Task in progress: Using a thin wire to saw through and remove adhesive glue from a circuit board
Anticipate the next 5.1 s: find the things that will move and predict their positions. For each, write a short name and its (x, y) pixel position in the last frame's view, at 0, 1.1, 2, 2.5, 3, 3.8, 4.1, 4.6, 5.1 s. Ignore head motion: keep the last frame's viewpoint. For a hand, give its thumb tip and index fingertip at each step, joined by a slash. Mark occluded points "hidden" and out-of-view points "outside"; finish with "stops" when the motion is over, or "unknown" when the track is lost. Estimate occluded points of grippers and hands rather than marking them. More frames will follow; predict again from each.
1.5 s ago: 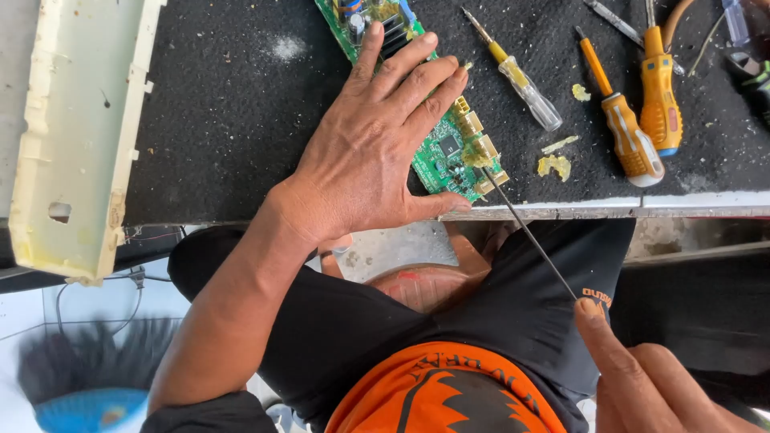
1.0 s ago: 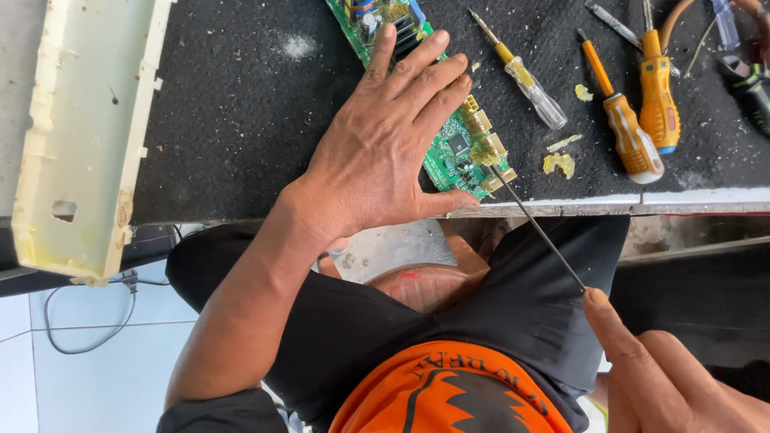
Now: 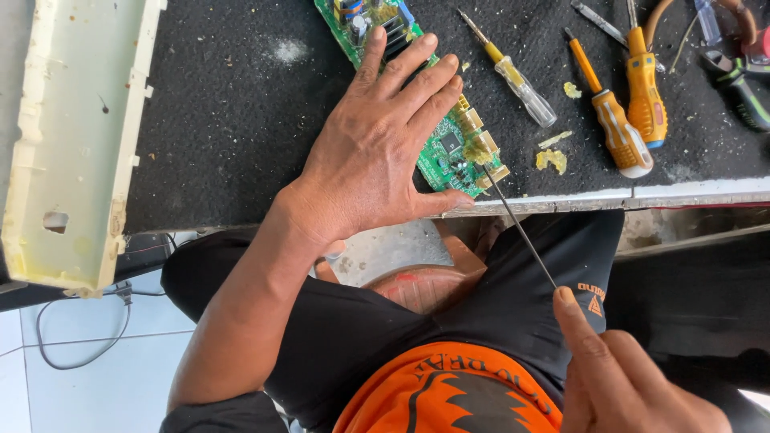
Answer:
long thin metal rod tool: (555, 285) (506, 291) (489, 283) (492, 280) (484, 278) (465, 277) (462, 272) (493, 282) (503, 283)
right hand: (615, 345)/(569, 290) (535, 358)/(513, 301) (495, 331)/(495, 292) (501, 328)/(495, 294) (490, 331)/(486, 283) (463, 321)/(470, 271) (456, 314)/(468, 266) (506, 336)/(498, 280) (512, 333)/(504, 270)

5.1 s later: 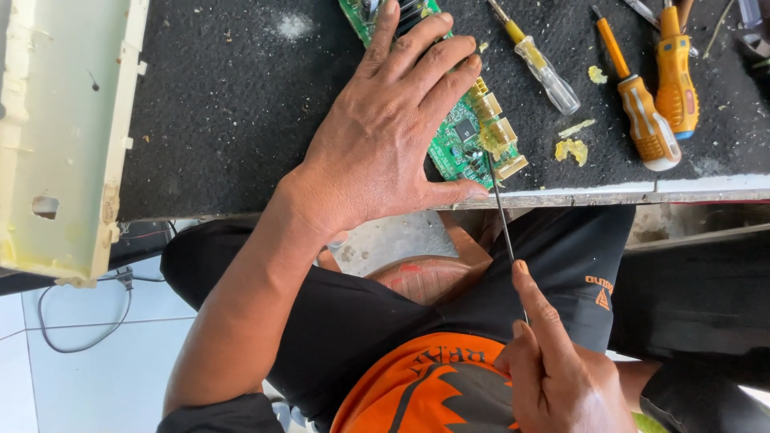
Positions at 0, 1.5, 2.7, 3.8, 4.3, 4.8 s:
green circuit board: (411, 26) (411, 45) (398, 43) (406, 49) (412, 45) (408, 51)
long thin metal rod tool: (517, 281) (653, 330) (629, 138) (625, 96) (624, 82) (608, 83)
left hand: (487, 194)/(475, 60) (549, 302)/(564, 293) (501, 193)/(485, 80) (497, 186)/(487, 79) (502, 184)/(491, 80) (498, 191)/(488, 81)
right hand: (525, 334)/(519, 268) (586, 365)/(592, 311) (556, 115)/(544, 119) (577, 80)/(573, 106) (600, 72)/(585, 77) (570, 70)/(558, 88)

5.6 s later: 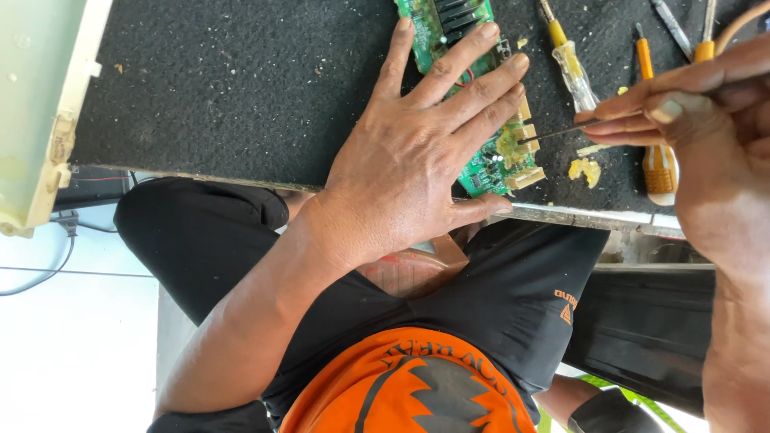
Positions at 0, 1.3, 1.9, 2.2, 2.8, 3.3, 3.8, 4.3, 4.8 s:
green circuit board: (460, 36) (461, 34) (458, 32) (457, 31) (456, 30) (457, 30) (460, 28) (457, 22) (460, 10)
long thin metal rod tool: (668, 103) (665, 193) (665, 131) (670, 127) (681, 160) (678, 202) (671, 204) (681, 167) (731, 137)
right hand: (678, 81)/(634, 98) (620, 157)/(602, 173) (637, 106)/(613, 123) (653, 95)/(622, 115) (677, 154)/(655, 150) (640, 164)/(637, 188) (619, 166)/(616, 183) (632, 142)/(621, 154) (671, 125)/(677, 138)

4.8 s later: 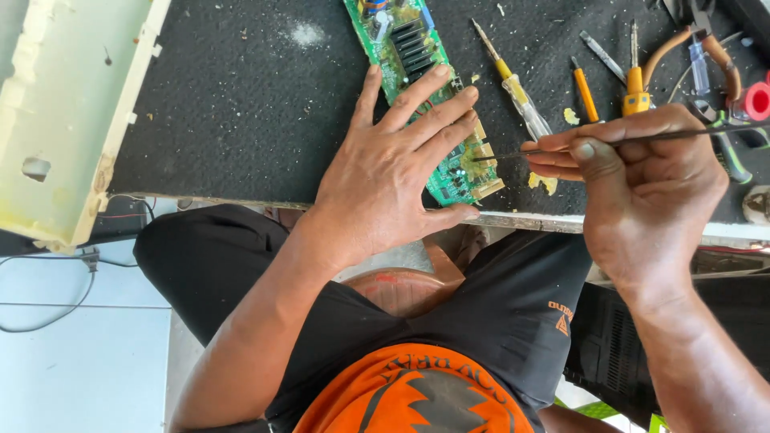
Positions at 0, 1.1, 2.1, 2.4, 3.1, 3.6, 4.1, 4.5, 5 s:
long thin metal rod tool: (626, 141) (600, 186) (605, 135) (615, 146) (620, 136) (624, 159) (635, 159) (648, 168) (645, 166)
left hand: (478, 207)/(477, 116) (472, 214)/(468, 117) (474, 212)/(472, 116) (476, 214)/(473, 118) (478, 208)/(479, 118) (483, 190)/(483, 118) (477, 173)/(471, 147) (473, 158)/(461, 156) (472, 149)/(462, 155)
right hand: (583, 135)/(586, 144) (526, 156)/(512, 163) (548, 130)/(549, 147) (564, 143)/(539, 156) (573, 130)/(577, 140) (575, 145)/(590, 153) (586, 150)/(599, 156) (592, 157)/(601, 164) (591, 155)/(604, 159)

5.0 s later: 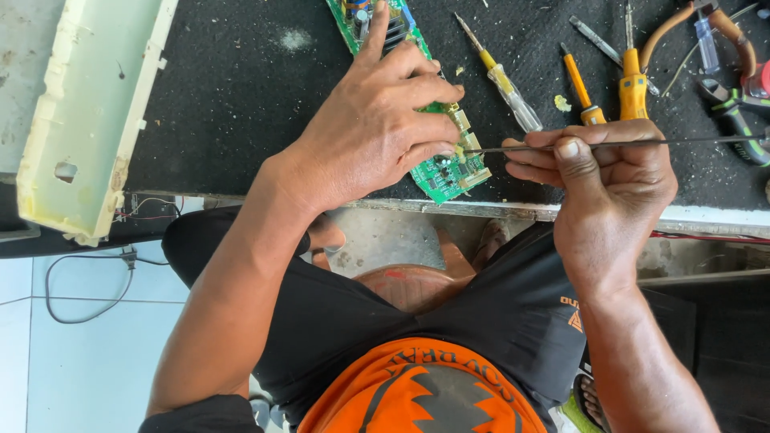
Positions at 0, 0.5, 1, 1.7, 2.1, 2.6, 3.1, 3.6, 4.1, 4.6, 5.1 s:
green circuit board: (397, 46) (399, 46) (396, 46) (397, 57) (397, 57) (397, 57) (397, 57) (399, 56) (391, 45) (345, 74) (341, 75)
long thin metal rod tool: (620, 144) (606, 156) (611, 168) (670, 227) (696, 214) (695, 217) (704, 247) (675, 273) (676, 284) (529, 291) (551, 270)
yellowish lump of glue: (462, 147) (464, 125) (464, 117) (486, 300) (553, 194) (539, 147) stops
left hand: (453, 137)/(444, 144) (453, 122)/(459, 116) (455, 113)/(458, 108) (476, 304)/(479, 297) (550, 210)/(546, 207) (569, 245)/(597, 220) (510, 333)/(527, 298) (492, 191)/(473, 149) (480, 197)/(454, 178) (374, 214)/(386, 209) (373, 226)/(381, 200)
right hand: (565, 136)/(579, 140) (570, 143)/(584, 147) (587, 156)/(598, 156) (691, 230)/(709, 199) (742, 229)/(701, 204) (740, 246)/(712, 215) (746, 289)/(731, 244) (686, 281)/(694, 270) (661, 272)/(652, 267) (525, 310)/(512, 297) (522, 257)/(520, 235)

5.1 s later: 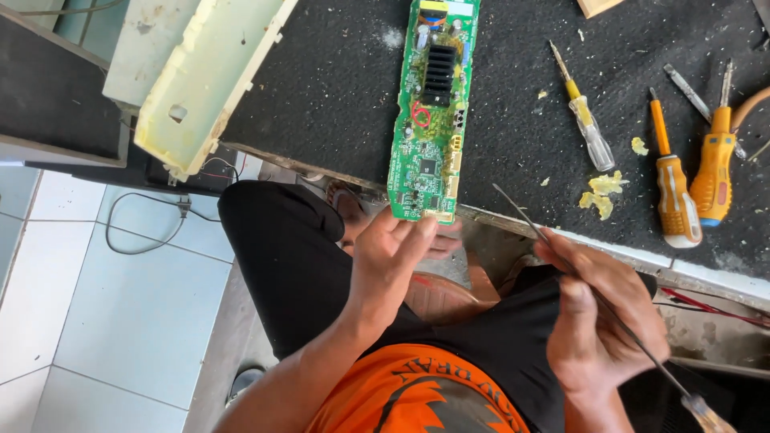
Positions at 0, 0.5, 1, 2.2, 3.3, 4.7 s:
green circuit board: (438, 77) (440, 81) (483, 105) (470, 105) stops
long thin metal rod tool: (602, 301) (585, 308) (554, 323) (460, 336) (486, 296) (481, 297)
left hand: (432, 221)/(441, 201) (417, 210)/(425, 203) (389, 196)/(400, 195) (411, 247)/(419, 268) (395, 195)/(374, 173) (393, 196)/(366, 182)
right hand: (574, 281)/(576, 260) (557, 290)/(554, 274) (525, 305)/(523, 294) (475, 384)/(456, 321) (517, 343)/(497, 300) (550, 357)/(495, 300)

